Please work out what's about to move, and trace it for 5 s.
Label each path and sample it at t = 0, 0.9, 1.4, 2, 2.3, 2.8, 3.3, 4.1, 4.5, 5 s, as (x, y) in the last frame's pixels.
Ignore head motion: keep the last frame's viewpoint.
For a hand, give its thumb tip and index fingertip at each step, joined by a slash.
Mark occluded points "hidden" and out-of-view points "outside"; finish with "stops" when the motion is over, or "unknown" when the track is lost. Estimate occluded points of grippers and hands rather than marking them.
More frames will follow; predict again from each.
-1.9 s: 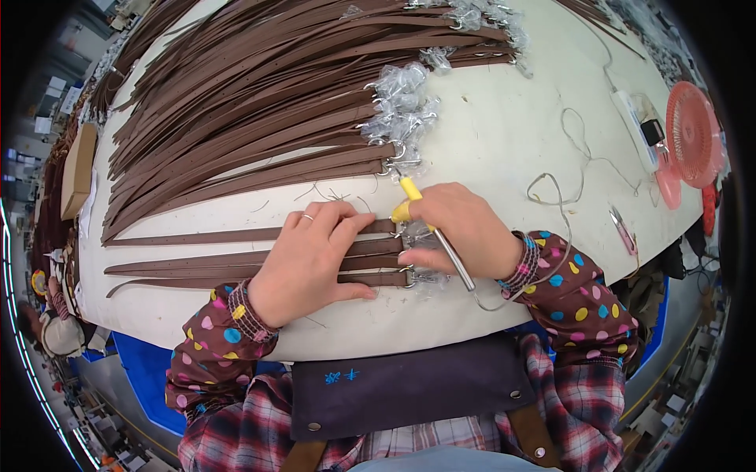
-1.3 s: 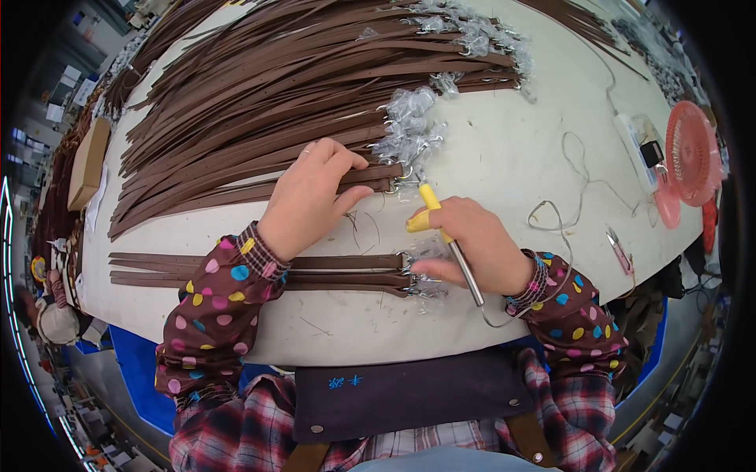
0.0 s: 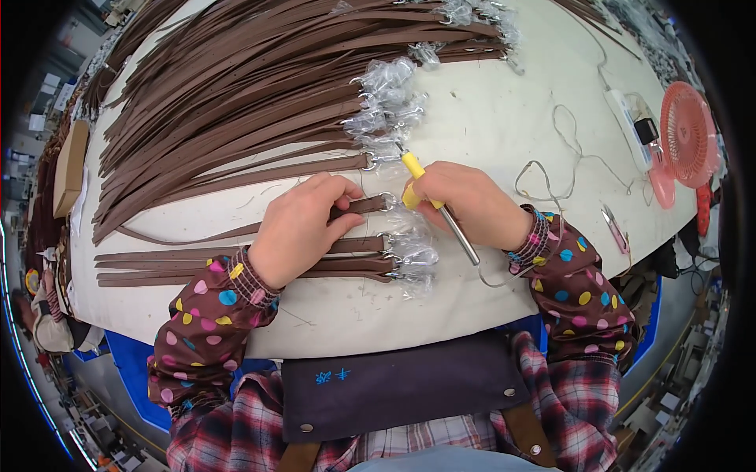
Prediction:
yellow and silver corded heating pen: (439, 206) (432, 167) (429, 171) (429, 172) (429, 172) (431, 168) (429, 167) (431, 170) (429, 207) (432, 197)
left hand: (354, 219)/(352, 197) (360, 199)/(347, 201) (363, 198)/(350, 201) (363, 198)/(351, 200) (364, 196)/(351, 200) (360, 191)/(347, 193) unknown
right hand: (423, 210)/(417, 202) (382, 187)/(402, 176) (381, 191)/(403, 178) (380, 193)/(404, 178) (381, 193)/(404, 178) (382, 186)/(405, 173) (381, 187)/(405, 174) (382, 186)/(404, 176) (407, 217)/(404, 196) (406, 205)/(408, 189)

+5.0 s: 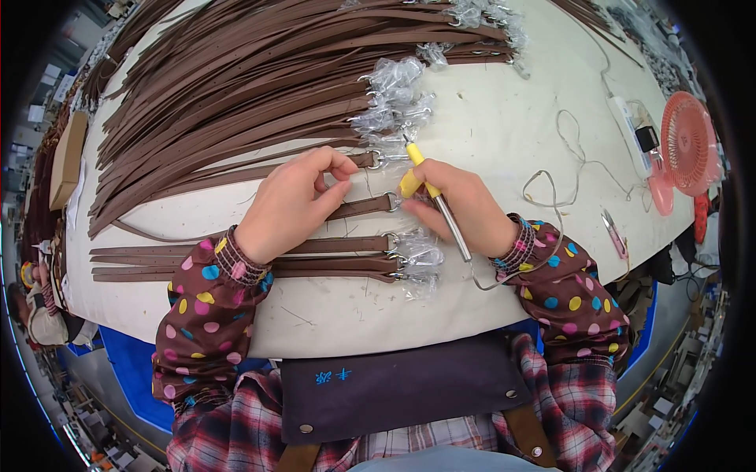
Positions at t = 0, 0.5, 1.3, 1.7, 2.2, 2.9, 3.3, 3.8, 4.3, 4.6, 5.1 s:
yellow and silver corded heating pen: (437, 198) (442, 199) (473, 190) (468, 200) (449, 188) (443, 189) (445, 189) (463, 180) (448, 182) stops
brown strap with metal clasp: (241, 230) (247, 224) (254, 207) stops
left hand: (351, 193)/(348, 173) (350, 220)/(358, 207) (378, 217)/(375, 194) (380, 212)/(371, 199) (372, 194)/(360, 192) (372, 193)/(360, 192) (373, 193)/(361, 191) (385, 196)/(376, 192) (373, 192)/(361, 190) stops
right hand: (411, 205)/(413, 189) (409, 205)/(414, 189) (424, 180)/(403, 159) (406, 202)/(402, 187) (393, 206)/(410, 191) (392, 203)/(413, 190) (393, 201)/(414, 187) (407, 189)/(427, 177) (396, 192)/(414, 181) stops

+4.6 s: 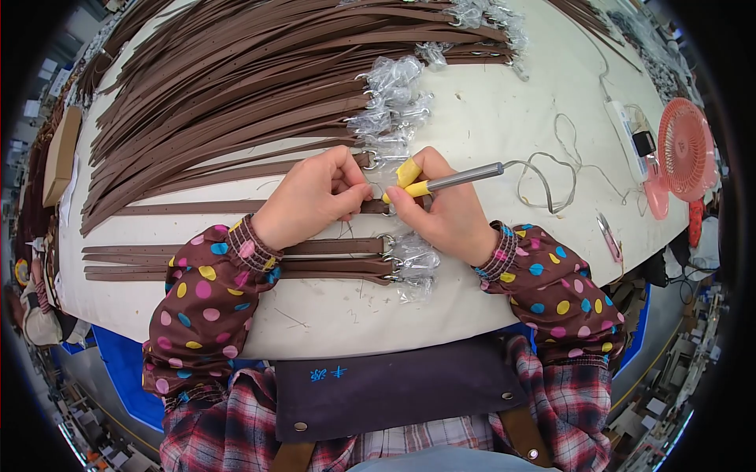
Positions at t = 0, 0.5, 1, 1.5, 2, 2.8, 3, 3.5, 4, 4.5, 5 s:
yellow and silver corded heating pen: (441, 183) (439, 183) (447, 191) (424, 213) (409, 253) (433, 207) (443, 201) (460, 157) (426, 171) stops
brown strap with metal clasp: (244, 206) (244, 207) (244, 206) (241, 208) (225, 236) (224, 226) stops
brown strap with metal clasp: (244, 171) (244, 171) (244, 171) (244, 171) (244, 171) (238, 200) stops
small bunch of brown straps with clasps: (287, 269) (287, 269) (287, 269) (287, 269) (223, 264) (273, 273) stops
left hand: (369, 191)/(355, 188) (370, 189)/(354, 187) (367, 192)/(354, 182) (357, 222)/(349, 193) (337, 281)/(342, 221) (350, 205)/(334, 186) (360, 206)/(349, 182) (357, 201)/(345, 193) (354, 193)/(340, 189) (356, 193)/(340, 189) unknown
right hand: (389, 195)/(406, 183) (388, 195)/(405, 183) (394, 198)/(409, 184) (396, 215)/(393, 195) (396, 292)/(380, 233) (410, 208)/(405, 183) (414, 187)/(406, 172) (406, 168)/(395, 159) (373, 188)/(395, 172) stops

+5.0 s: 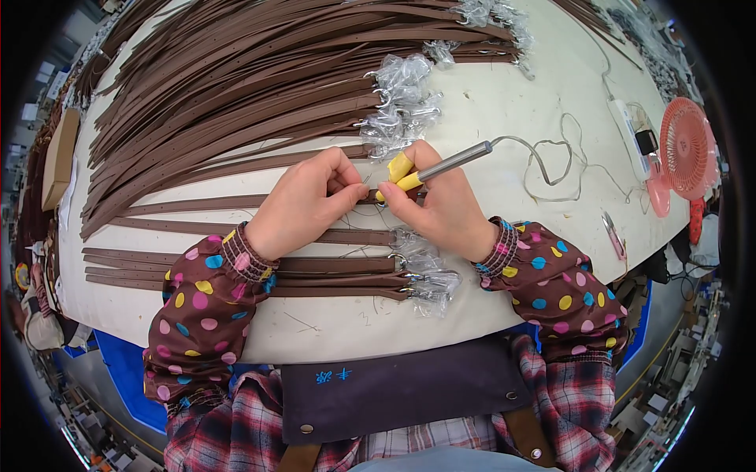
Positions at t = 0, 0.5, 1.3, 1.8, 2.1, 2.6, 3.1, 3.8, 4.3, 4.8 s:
yellow and silver corded heating pen: (431, 171) (432, 171) (433, 166) (431, 165) (431, 166) (463, 174) (461, 167) (435, 178) (431, 179) (452, 173)
right hand: (381, 190)/(403, 172) (381, 191)/(404, 173) (382, 183)/(402, 166) (382, 182)/(402, 165) (382, 181)/(402, 166) (403, 177)/(421, 163) (407, 178)/(422, 165) (384, 198)/(402, 178) (380, 199)/(401, 179) (393, 186)/(412, 170)

